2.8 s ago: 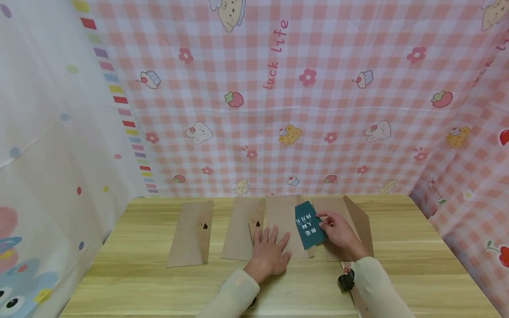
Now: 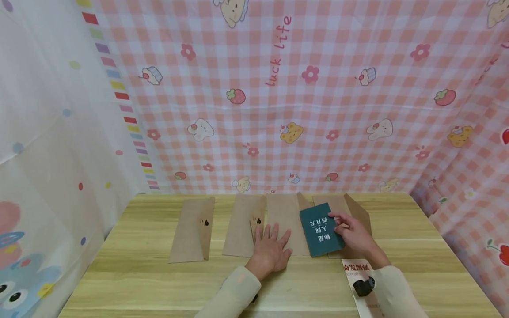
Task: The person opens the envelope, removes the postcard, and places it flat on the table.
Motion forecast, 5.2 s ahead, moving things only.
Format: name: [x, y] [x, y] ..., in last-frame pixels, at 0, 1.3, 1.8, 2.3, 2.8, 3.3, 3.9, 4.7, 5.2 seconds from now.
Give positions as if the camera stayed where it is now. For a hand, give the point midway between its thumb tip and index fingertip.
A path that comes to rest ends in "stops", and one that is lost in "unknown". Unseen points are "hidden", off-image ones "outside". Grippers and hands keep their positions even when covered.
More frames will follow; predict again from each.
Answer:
teal postcard with white Chinese text: [321, 231] [329, 243] [328, 256] [326, 262] [325, 263] [324, 272] [321, 281] [318, 287] [317, 287]
right hand: [326, 218] [335, 230] [333, 241] [331, 247] [330, 249] [329, 258] [327, 269] stops

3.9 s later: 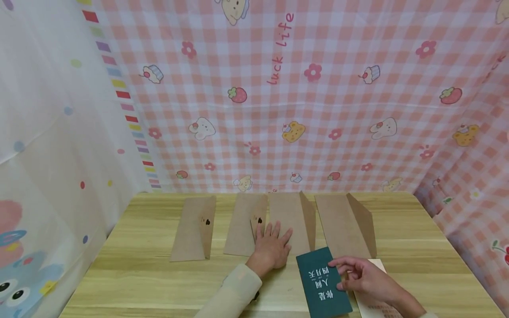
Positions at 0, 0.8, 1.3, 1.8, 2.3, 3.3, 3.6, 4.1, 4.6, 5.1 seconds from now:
teal postcard with white Chinese text: [323, 282] [320, 287] [318, 288] [315, 289] stops
right hand: [329, 270] [329, 271] [327, 273] [326, 268] [311, 256] [281, 236] [267, 228] [258, 224] stops

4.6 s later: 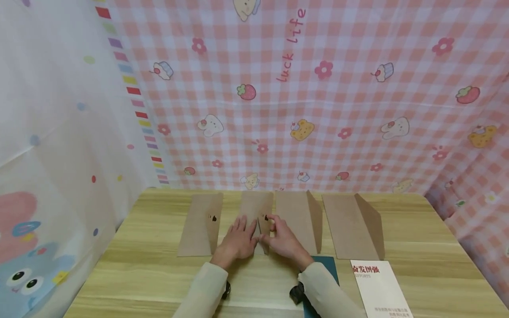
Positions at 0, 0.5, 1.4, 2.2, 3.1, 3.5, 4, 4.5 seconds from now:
right hand: [262, 222] [262, 223] [263, 219] [274, 219] [273, 221] stops

